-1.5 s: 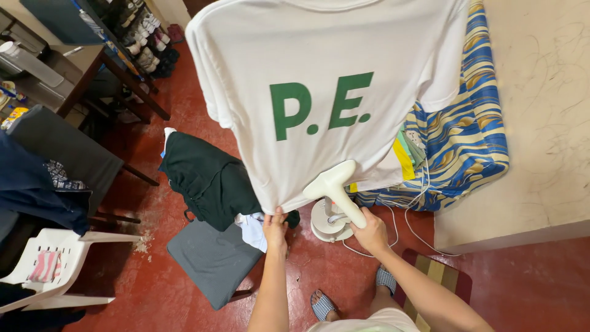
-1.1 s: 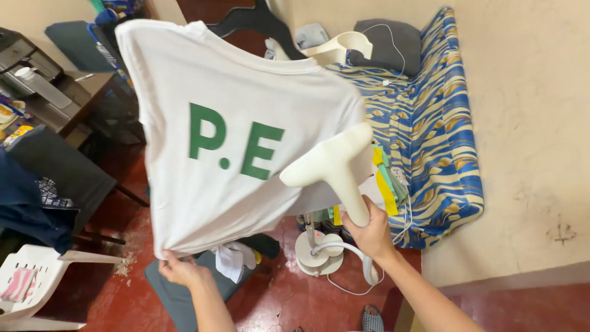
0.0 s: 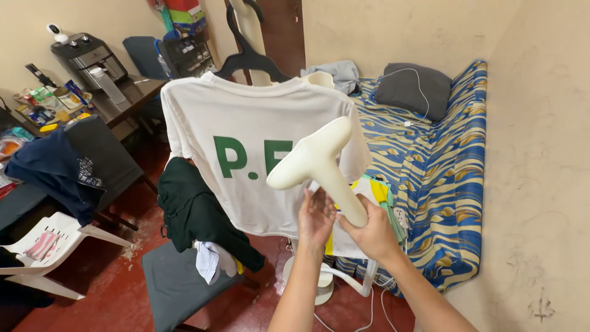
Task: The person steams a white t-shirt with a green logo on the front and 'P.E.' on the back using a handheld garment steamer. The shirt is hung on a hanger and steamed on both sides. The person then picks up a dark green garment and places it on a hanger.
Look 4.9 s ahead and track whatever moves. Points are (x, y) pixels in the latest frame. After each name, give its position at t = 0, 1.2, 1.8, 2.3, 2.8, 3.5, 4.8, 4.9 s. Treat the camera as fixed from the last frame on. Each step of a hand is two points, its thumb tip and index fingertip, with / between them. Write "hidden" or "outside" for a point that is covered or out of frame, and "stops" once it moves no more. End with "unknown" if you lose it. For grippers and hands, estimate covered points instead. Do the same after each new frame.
white P.E. t-shirt: (258, 152) (245, 143) (250, 143) (247, 140) (245, 142) (275, 152) (271, 157) (267, 157)
white garment steamer wand: (321, 164) (320, 184) (335, 196) (305, 174) (343, 188) (444, 179) (289, 132) (282, 128)
left hand: (305, 189)/(322, 185) (234, 196)/(233, 184) (235, 196)/(236, 186) (241, 198)/(245, 191) (260, 194)/(261, 189) (372, 180)/(376, 188) (226, 193)/(222, 184) (219, 193)/(212, 177)
right hand: (337, 217)/(343, 203) (336, 223)/(345, 211) (344, 233)/(353, 222) (329, 214)/(335, 198) (354, 229)/(363, 221) (394, 223)/(406, 221) (274, 184)/(287, 179) (271, 180)/(283, 174)

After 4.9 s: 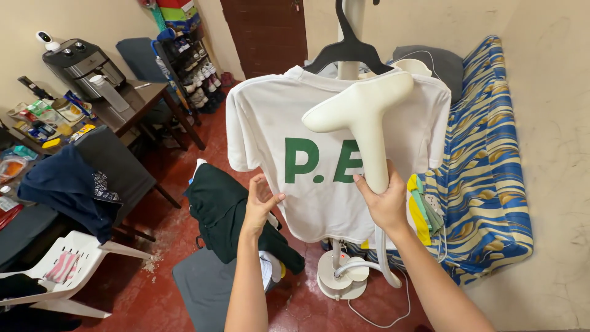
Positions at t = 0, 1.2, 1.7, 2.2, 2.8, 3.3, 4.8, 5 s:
white P.E. t-shirt: (330, 152) (371, 142) (355, 148) (343, 151) (347, 155) (340, 160) (347, 143) (344, 143)
white garment steamer wand: (365, 120) (343, 133) (315, 146) (297, 148) (286, 167) (274, 163) (349, 196) (366, 130)
left hand: (285, 196)/(271, 179) (277, 195)/(286, 179) (244, 182)/(248, 169) (217, 171)/(227, 161) (206, 178)/(206, 166) (194, 181)/(208, 180) (226, 187)/(228, 178) (277, 190)/(262, 178)
right hand: (357, 176)/(368, 169) (353, 185)/(360, 173) (329, 198)/(340, 189) (312, 199)/(322, 189) (306, 213)/(315, 205) (297, 210)/(307, 203) (349, 231)/(358, 226) (354, 185)/(366, 177)

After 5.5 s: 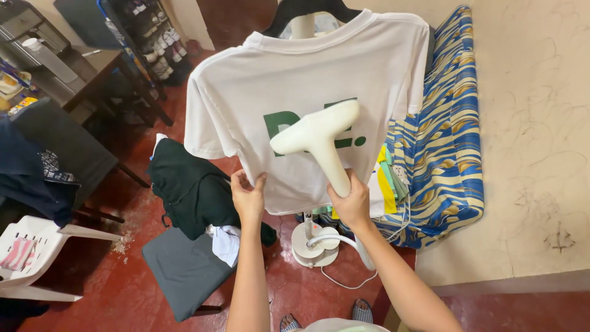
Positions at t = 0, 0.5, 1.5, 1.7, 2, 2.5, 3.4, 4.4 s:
white P.E. t-shirt: (312, 106) (304, 110) (299, 108) (301, 109) (301, 110) (274, 119) (260, 116) (261, 117)
white garment steamer wand: (323, 143) (322, 194) (342, 146) (336, 172) (340, 200) (340, 178) (361, 148) (359, 142)
left hand: (264, 175)/(248, 173) (258, 175)/(251, 177) (255, 177)/(252, 179) (255, 177)/(252, 178) (256, 180)/(254, 178) (233, 193)/(225, 188) (205, 192)/(202, 192) (210, 196)/(210, 199)
right hand: (329, 182)/(338, 175) (336, 224)/(342, 216) (338, 180)/(346, 177) (338, 201)/(345, 197) (346, 231)/(354, 226) (339, 205)/(347, 202) (355, 194)/(361, 190) (353, 187)/(360, 186)

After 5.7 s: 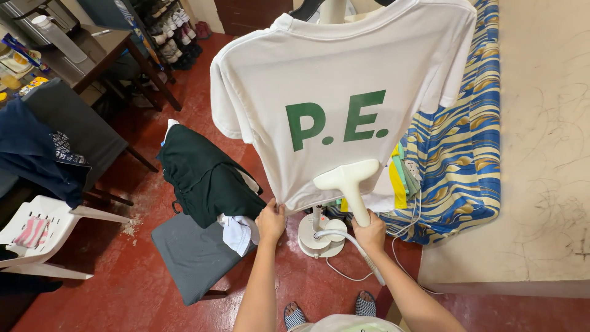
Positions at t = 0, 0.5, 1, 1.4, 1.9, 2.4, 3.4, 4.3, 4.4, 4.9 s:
white P.E. t-shirt: (336, 101) (340, 96) (343, 101) (336, 105) (335, 107) (324, 107) (337, 101) (328, 110) (322, 110) (323, 113)
white garment steamer wand: (350, 186) (336, 116) (310, 143) (311, 177) (287, 123) (260, 118) (328, 149) (356, 177) (362, 159) (355, 199)
left hand: (283, 205)/(279, 204) (258, 172)/(261, 163) (227, 142)/(234, 131) (199, 136)/(205, 129) (184, 132)/(188, 120) (162, 142)/(170, 131) (166, 156)/(168, 145) (238, 166)/(231, 158) (271, 177)/(251, 162) (266, 187)/(262, 191)
right hand: (354, 216)/(359, 212) (328, 163)/(330, 159) (314, 179)/(319, 176) (319, 211)/(326, 205) (291, 178)/(298, 172) (275, 173)/(283, 169) (338, 186)/(349, 177) (359, 207)/(367, 203) (358, 190)/(366, 189) (357, 229)/(364, 221)

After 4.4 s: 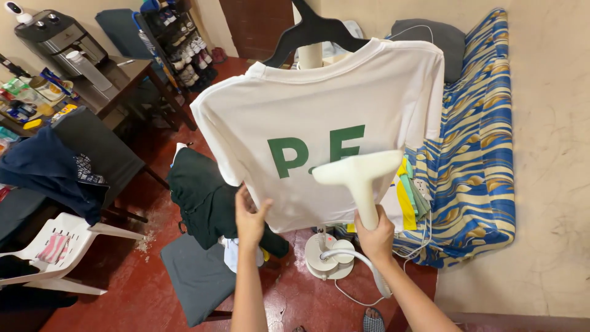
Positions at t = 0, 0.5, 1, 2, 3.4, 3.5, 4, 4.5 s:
white P.E. t-shirt: (318, 134) (321, 136) (296, 142) (298, 141) (308, 143) (303, 144) (268, 136) (269, 133)
white garment steamer wand: (360, 181) (358, 220) (348, 205) (341, 226) (349, 217) (349, 196) (358, 185) (376, 186)
left hand: (269, 199)/(250, 184) (266, 208)/(263, 212) (230, 206)/(231, 205) (231, 205)/(233, 207) (231, 227)/(230, 226) (219, 225)/(219, 225) (164, 215)/(164, 216) (166, 213)/(166, 214)
right hand: (357, 213)/(365, 211) (361, 252)/(368, 243) (347, 231)/(355, 229) (347, 256)/(355, 247) (342, 250)/(354, 241) (343, 237)/(353, 227) (348, 233)/(357, 231) (360, 233)/(367, 234)

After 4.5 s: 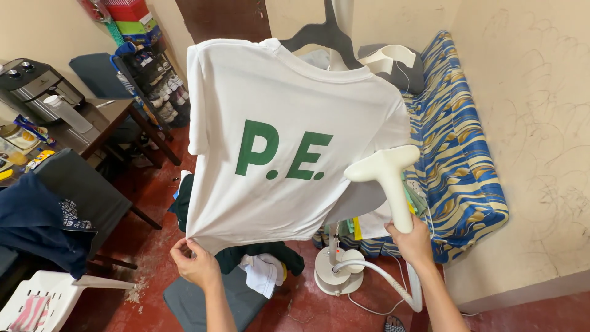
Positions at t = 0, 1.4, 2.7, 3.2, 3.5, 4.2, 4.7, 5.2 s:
white P.E. t-shirt: (286, 143) (310, 135) (334, 147) (360, 136) (408, 209) (431, 229) (375, 190) (380, 177)
white garment steamer wand: (390, 177) (391, 145) (423, 180) (508, 191) (555, 203) (496, 170) (478, 166) (463, 177)
black clothes hanger: (324, 34) (324, 34) (343, 38) (380, 45) (421, 169) (411, 183) (372, 151) (376, 129)
left hand: (189, 239)/(187, 241) (219, 246)/(220, 246) (299, 74)/(283, 60) (324, 105)/(313, 94) (388, 202)/(388, 192) (426, 205)/(409, 201) (386, 153)/(381, 158) (397, 163)/(384, 158)
right hand: (385, 223)/(391, 223) (375, 198)/(381, 198) (393, 224)/(400, 223) (448, 229)/(459, 228) (481, 232)/(491, 236) (468, 202)/(474, 202) (465, 192)/(469, 191) (457, 206)/(461, 203)

